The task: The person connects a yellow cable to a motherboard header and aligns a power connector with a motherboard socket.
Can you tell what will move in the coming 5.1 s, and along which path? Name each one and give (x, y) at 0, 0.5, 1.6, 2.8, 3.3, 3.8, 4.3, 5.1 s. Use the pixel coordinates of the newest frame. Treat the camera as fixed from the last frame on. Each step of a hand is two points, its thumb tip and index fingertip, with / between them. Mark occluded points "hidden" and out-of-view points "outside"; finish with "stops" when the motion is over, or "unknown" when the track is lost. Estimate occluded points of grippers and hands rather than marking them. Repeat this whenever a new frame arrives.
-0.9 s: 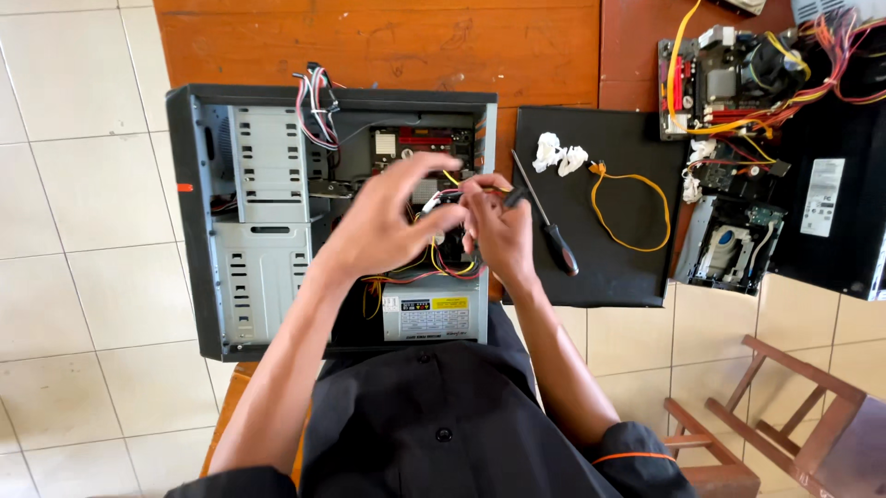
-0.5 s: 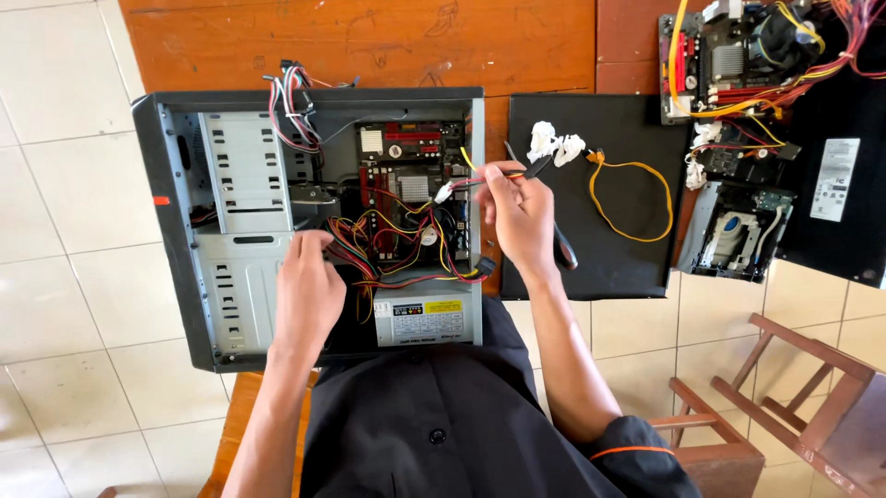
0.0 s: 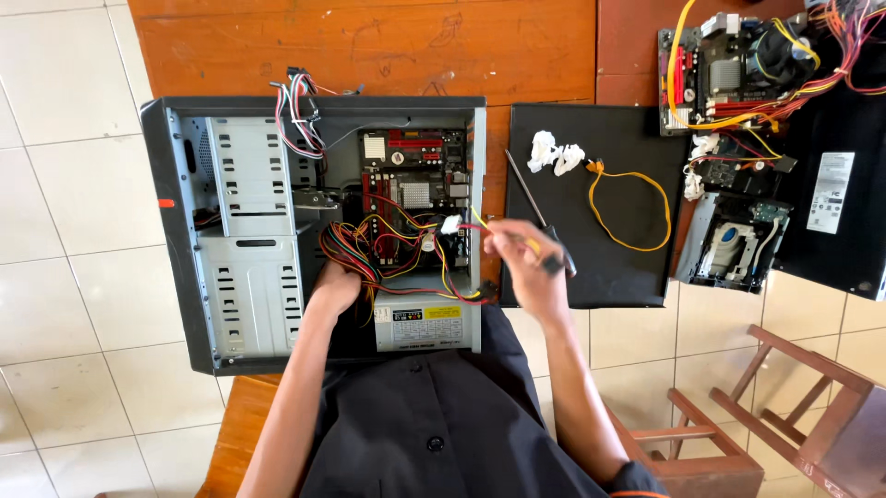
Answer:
multicolored power cable bundle with connectors: (460, 228) (427, 267) (364, 258) (341, 252) (338, 251) (346, 241) (339, 241) (339, 241)
left hand: (354, 269)/(361, 263) (345, 261)/(365, 258) (336, 270)/(349, 250) (328, 297)/(325, 293) (328, 296)/(328, 283) (351, 269)/(342, 259) (366, 286)/(367, 272) (372, 273)/(364, 255)
right hand: (493, 237)/(483, 230) (437, 311)/(440, 308) (309, 305)/(315, 295) (370, 247)/(375, 244) (368, 248)/(362, 243) (365, 251)/(359, 245) (361, 244)/(369, 246) (358, 252)/(366, 248)

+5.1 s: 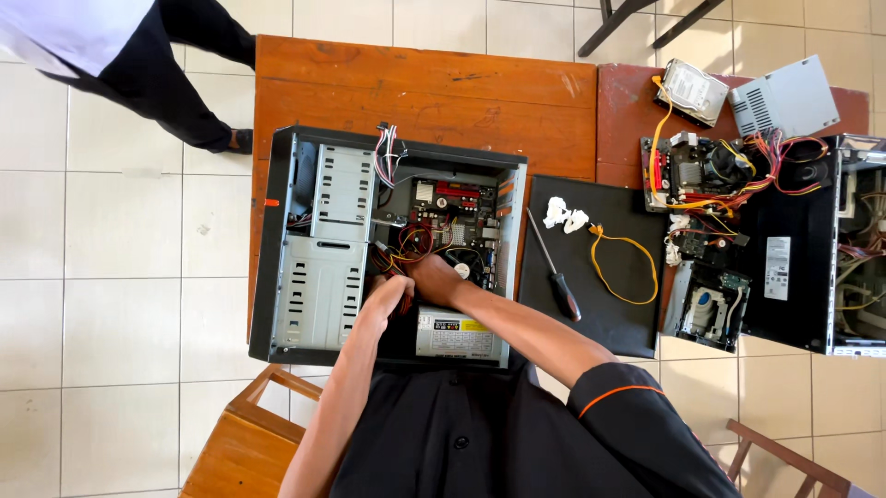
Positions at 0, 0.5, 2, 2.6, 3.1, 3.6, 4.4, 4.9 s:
yellow and black CPU power cable: hidden hidden (411, 307) (409, 278) (415, 285) (413, 286) hidden hidden
left hand: (417, 294)/(405, 283) (420, 284)/(403, 281) (387, 330)/(394, 314) (475, 273)/(470, 275) (480, 269)/(476, 275) (480, 267)/(480, 271) (481, 258)/(483, 262) (485, 260)/(485, 260)
right hand: (404, 277)/(409, 276) (404, 281)/(408, 279) (427, 321)/(418, 306) (544, 285)/(538, 285) (508, 314)/(505, 313) stops

